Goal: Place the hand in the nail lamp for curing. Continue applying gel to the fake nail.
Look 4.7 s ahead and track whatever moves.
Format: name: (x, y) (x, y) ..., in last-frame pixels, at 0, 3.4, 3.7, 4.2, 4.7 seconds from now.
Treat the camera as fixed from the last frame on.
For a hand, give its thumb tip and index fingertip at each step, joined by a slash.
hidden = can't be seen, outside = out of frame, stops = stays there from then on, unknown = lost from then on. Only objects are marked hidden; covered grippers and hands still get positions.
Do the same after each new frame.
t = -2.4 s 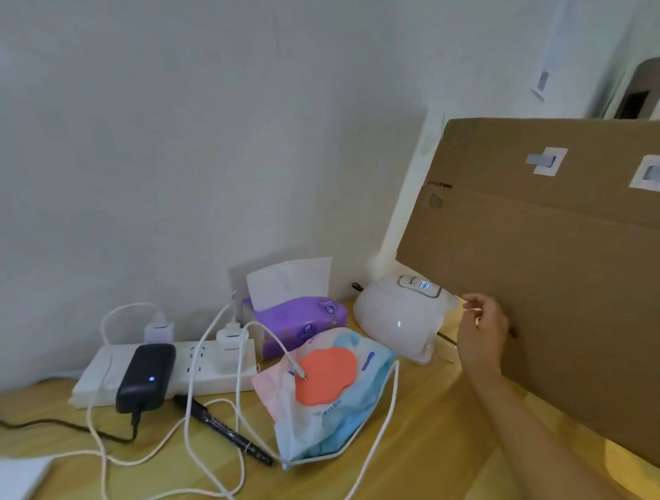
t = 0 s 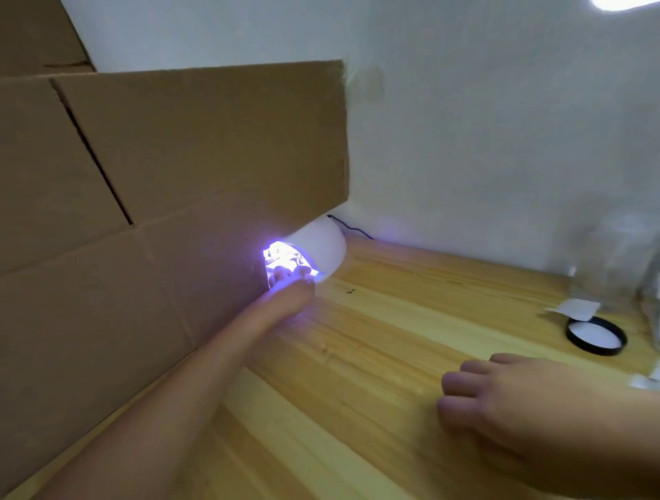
small dotted pink nail on metal holder: hidden outside (631, 479) outside outside
wooden stand with fake nails: (290, 271) hidden (302, 292) stops
left hand: (308, 275)/(308, 267) outside outside outside outside

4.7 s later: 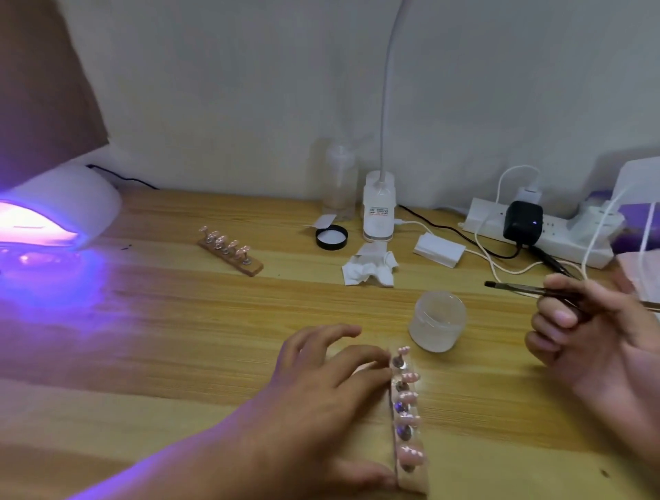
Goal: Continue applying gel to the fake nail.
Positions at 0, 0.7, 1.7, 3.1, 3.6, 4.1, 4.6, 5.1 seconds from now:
left hand: (401, 486)/(394, 373) (410, 359)/(415, 328) (394, 379)/(459, 392) unknown
right hand: (590, 278)/(531, 283) (569, 293)/(565, 293) (564, 297)/(554, 297) unknown

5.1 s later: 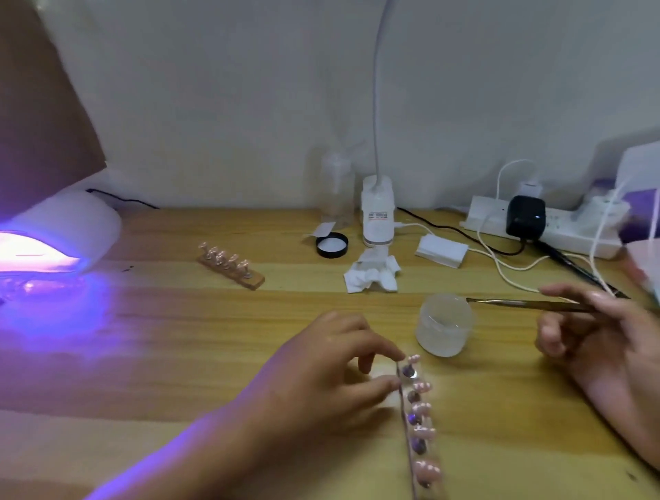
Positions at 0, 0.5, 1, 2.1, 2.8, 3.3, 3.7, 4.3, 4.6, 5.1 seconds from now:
brown-handled nail brush: hidden (578, 290) (571, 291) (576, 296) (584, 297) (594, 323) (556, 333) (585, 326) (596, 321) (569, 323)
translucent gel jar: (444, 325) (444, 325) (444, 325) (444, 325) (444, 325) (447, 324) (450, 323) (436, 314) (428, 316) (428, 316)
small dotted pink nail on metal holder: (411, 364) (407, 364) (376, 336) (382, 303) (395, 301) (400, 310) (403, 318) (389, 308) (384, 304) (421, 350)

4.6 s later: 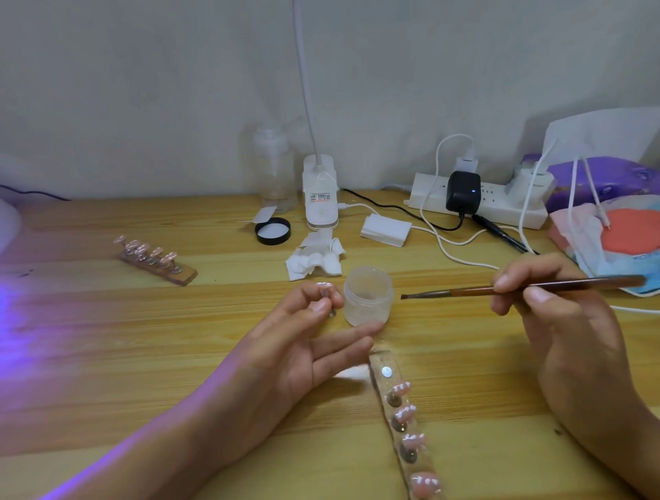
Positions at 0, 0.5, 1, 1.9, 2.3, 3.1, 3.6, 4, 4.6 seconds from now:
brown-handled nail brush: (522, 289) (498, 294) (485, 309) (482, 308) (478, 309) (487, 317) (481, 319) (487, 313) (480, 321)
small dotted pink nail on metal holder: (325, 290) (364, 335) (362, 335) (359, 337) (360, 336) (362, 344) (365, 345) (364, 349) (367, 355)
left hand: (345, 313)/(340, 313) (364, 353)/(366, 343) (360, 350)/(366, 341) (358, 351)/(367, 343) (361, 352)/(367, 347) (371, 365)/(362, 356) (372, 365)/(362, 358) stops
right hand: (520, 291)/(503, 292) (508, 284)/(481, 291) (492, 305)/(469, 302) (501, 296)/(468, 300) (495, 301)/(460, 303) (496, 313)/(465, 311) (491, 316)/(458, 311) (498, 309)/(466, 308) (487, 318)/(458, 317)

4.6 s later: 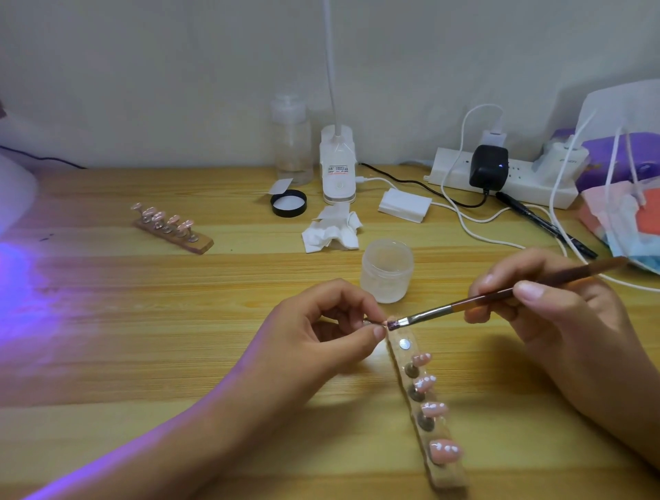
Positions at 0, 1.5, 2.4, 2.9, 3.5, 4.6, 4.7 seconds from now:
brown-handled nail brush: (508, 293) (521, 265) (520, 262) (525, 254) (539, 247) (504, 283) (502, 284)
translucent gel jar: (387, 270) (387, 270) (387, 270) (387, 270) (387, 270) (404, 272) (407, 276)
small dotted pink nail on metal holder: (389, 323) (410, 326) (427, 331) stops
dotted pink nail on metal holder: (419, 363) (419, 363) (419, 363) (434, 348) (393, 292) (373, 274) (381, 283)
left hand: (389, 334)/(387, 330) (419, 341)/(413, 323) (450, 382)/(463, 330) (440, 367)/(436, 342) (396, 323)/(399, 308) (380, 297)/(380, 295) (384, 306)/(384, 301)
right hand: (516, 289)/(485, 287) (526, 260)/(501, 260) (533, 252)/(507, 252) (534, 233)/(501, 249) (547, 232)/(501, 238) (483, 285)/(463, 275) (467, 283)/(456, 276)

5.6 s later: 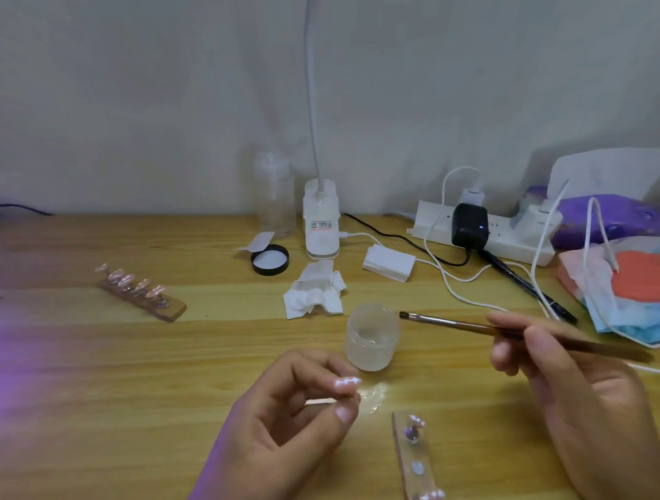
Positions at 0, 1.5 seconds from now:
brown-handled nail brush: (526, 335) (511, 367)
dotted pink nail on metal holder: (348, 385) (366, 383)
left hand: (349, 423)/(343, 408) (360, 406)/(374, 394)
right hand: (527, 329)/(489, 312) (521, 367)/(485, 357)

